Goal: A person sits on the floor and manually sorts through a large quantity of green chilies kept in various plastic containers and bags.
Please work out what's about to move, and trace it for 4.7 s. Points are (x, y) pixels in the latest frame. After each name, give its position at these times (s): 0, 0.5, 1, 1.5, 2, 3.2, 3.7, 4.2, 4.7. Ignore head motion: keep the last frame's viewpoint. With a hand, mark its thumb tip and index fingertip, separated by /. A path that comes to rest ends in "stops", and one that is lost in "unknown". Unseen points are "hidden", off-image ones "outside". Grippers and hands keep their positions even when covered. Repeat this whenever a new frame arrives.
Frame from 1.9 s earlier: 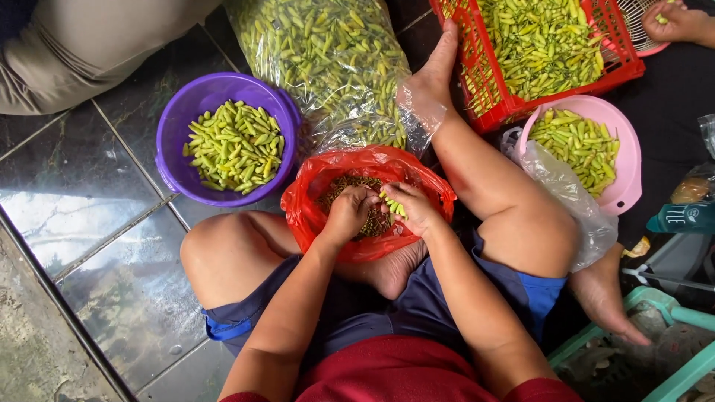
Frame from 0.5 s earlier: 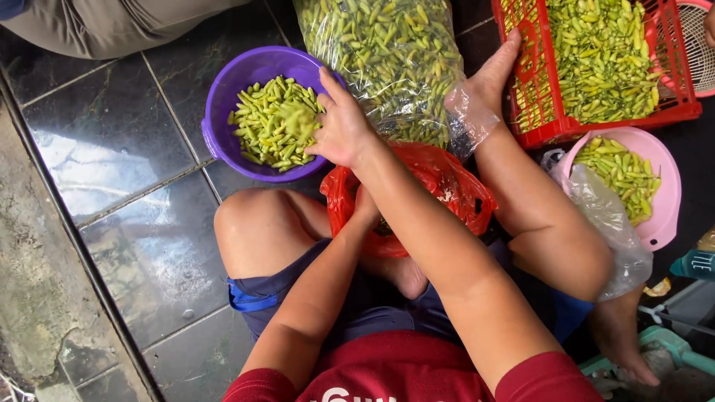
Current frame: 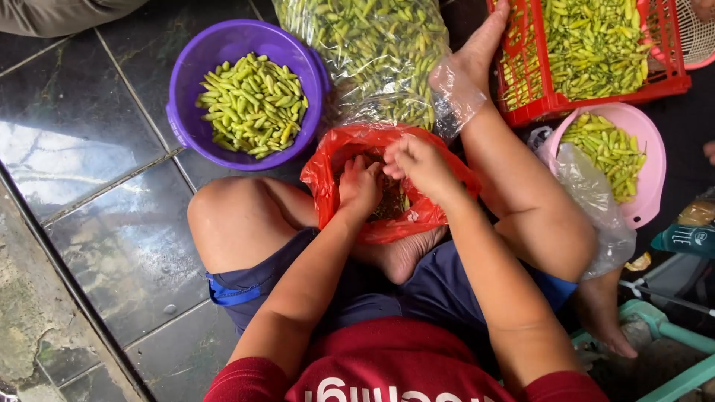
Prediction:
few small green chilies: hidden hidden (404, 184) (395, 175) (393, 172) (399, 175) (398, 182) (405, 169) (394, 172)
left hand: (384, 179)/(379, 171) (388, 201)/(378, 164) (385, 188)/(379, 185) (385, 178)/(384, 182) (384, 179)/(386, 184) (390, 180)/(391, 177) (393, 180)/(394, 178) (373, 199)/(370, 192) (369, 196)/(362, 178)
right hand: (397, 155)/(388, 153) (401, 195)/(408, 185) (400, 197)/(402, 188) (397, 176)/(398, 172) (399, 175)/(401, 171) (400, 172)/(399, 167) (398, 169)/(394, 172) (402, 155)/(403, 158) (387, 181)/(387, 173)

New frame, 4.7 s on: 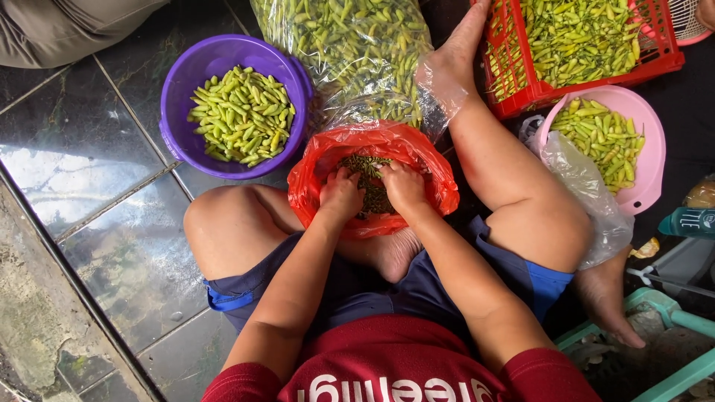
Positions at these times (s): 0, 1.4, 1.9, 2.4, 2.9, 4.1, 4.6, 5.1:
left hand: (364, 193)/(357, 176) (380, 177)/(381, 177) (376, 179)/(372, 176) (367, 197)/(351, 198) (365, 171)/(372, 163) (390, 185)/(385, 191) (362, 185)/(362, 180) (368, 182)/(362, 174)
right hand: (382, 178)/(382, 170) (391, 154)/(385, 166) (384, 173)/(377, 166) (392, 183)/(403, 173) (391, 168)/(396, 167) (386, 154)/(390, 175) (383, 147)/(378, 149) (324, 91)/(315, 81)

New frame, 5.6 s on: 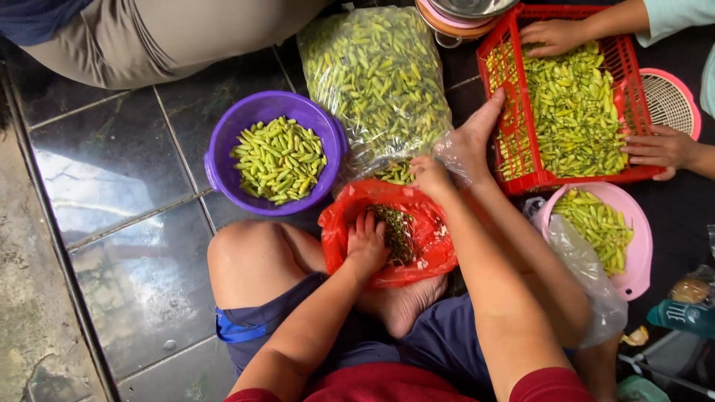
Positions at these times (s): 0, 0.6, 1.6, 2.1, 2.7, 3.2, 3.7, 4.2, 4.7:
large handful of green chilies with stems: hidden hidden hidden hidden hidden hidden (406, 156) (409, 184) (404, 229)
left hand: (389, 250)/(381, 223) (397, 259)/(391, 228) (402, 260)/(396, 223) (403, 259)/(398, 223) (403, 250)/(397, 217) (402, 228)/(390, 194) (403, 231)/(395, 193) (383, 200)/(382, 208) (379, 201)/(381, 205)
right hand: (420, 169)/(414, 162) (367, 131)/(386, 99) (371, 141)/(382, 116) (386, 142)/(382, 121) (374, 154)/(383, 131) (412, 152)/(435, 136) (406, 121)/(407, 135) (411, 158)/(410, 170) (396, 242)/(400, 223)

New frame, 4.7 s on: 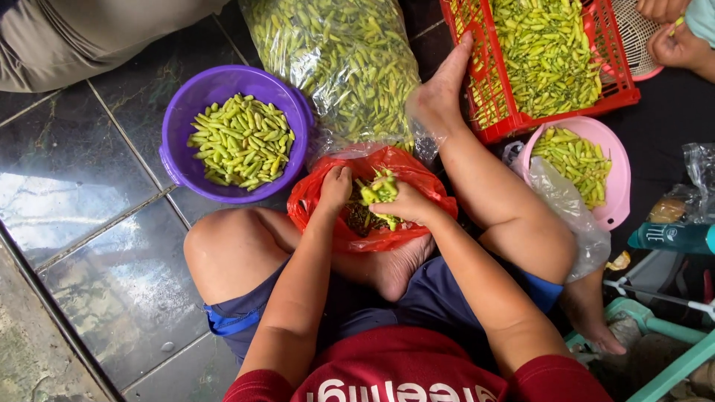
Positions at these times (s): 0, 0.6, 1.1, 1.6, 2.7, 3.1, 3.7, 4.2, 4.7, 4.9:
red plastic bag: (371, 201) (371, 195) (376, 194) (378, 195) (376, 187) stops
large handful of green chilies with stems: (379, 194) (364, 206) (374, 191) stops
left hand: (350, 169)/(354, 174) (344, 169)/(345, 155) (338, 151)/(348, 162) (361, 255)/(358, 248) (343, 197)/(342, 187) (347, 201)/(336, 204) (338, 189)/(342, 189) (358, 198)/(359, 200) stops
right hand: (374, 209)/(376, 189) (368, 230)/(360, 211) (391, 168)/(404, 141) (364, 220)/(360, 189) (396, 208)/(396, 194) (366, 198)/(375, 191) (375, 191)/(377, 181) (378, 181)/(376, 184) (370, 190)/(369, 187) (371, 191)/(368, 187)

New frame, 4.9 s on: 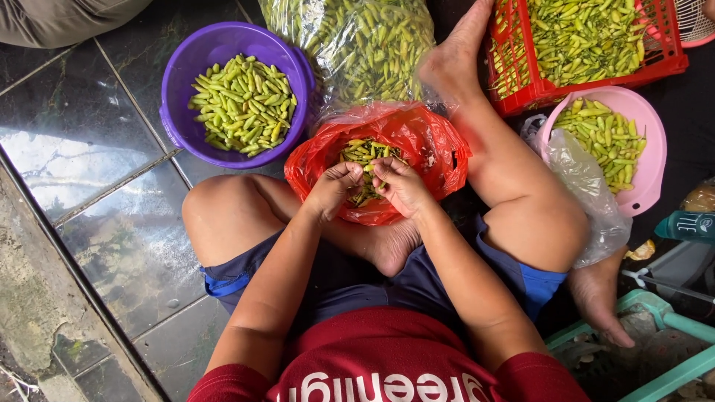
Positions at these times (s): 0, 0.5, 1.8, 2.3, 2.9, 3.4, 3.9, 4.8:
small bunch of green chilies: (372, 171) (373, 170) (375, 171) (377, 176) (397, 173) (382, 173) (379, 170) (399, 168)
left hand: (362, 168)/(362, 173) (361, 163)/(362, 172) (365, 171)/(367, 168) (363, 175)/(366, 170) (349, 148)/(344, 147) (364, 169)/(362, 166) (367, 171)/(365, 170) (359, 165)/(357, 161)
right hand: (375, 166)/(372, 162) (373, 166)/(371, 159) (374, 164)/(370, 160) (376, 163)/(370, 161) (400, 153)/(392, 157) (374, 166)/(375, 154) (378, 163)/(377, 162) (409, 144)/(400, 151)

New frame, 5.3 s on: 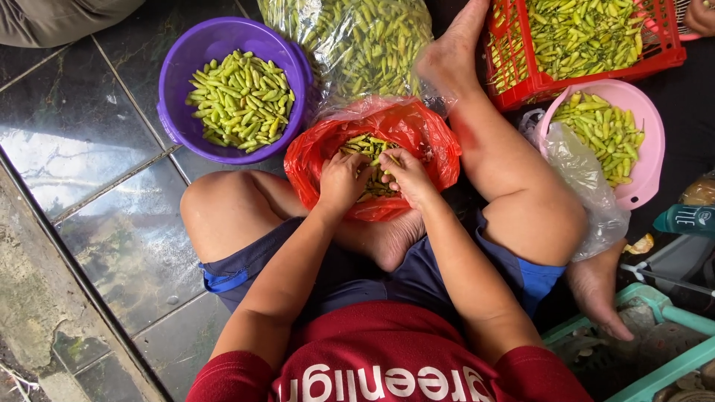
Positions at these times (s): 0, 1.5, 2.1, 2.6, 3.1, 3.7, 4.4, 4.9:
small bunch of green chilies: (384, 169) (401, 160) (390, 166) (388, 170) (381, 172) (394, 168) (385, 182) (387, 173)
left hand: (371, 170)/(367, 163) (352, 173)/(350, 169) (366, 166)/(362, 172) (364, 157)/(366, 173) (365, 156)/(370, 172) (340, 148)/(336, 146) (351, 162)/(344, 163) (368, 166)/(370, 169)
right hand: (382, 153)/(384, 154) (410, 145)/(404, 140) (380, 160)/(380, 151) (380, 153)/(379, 153) (379, 156)/(376, 157) (393, 152)/(388, 151) (371, 178)/(372, 174) (379, 159)/(379, 158)

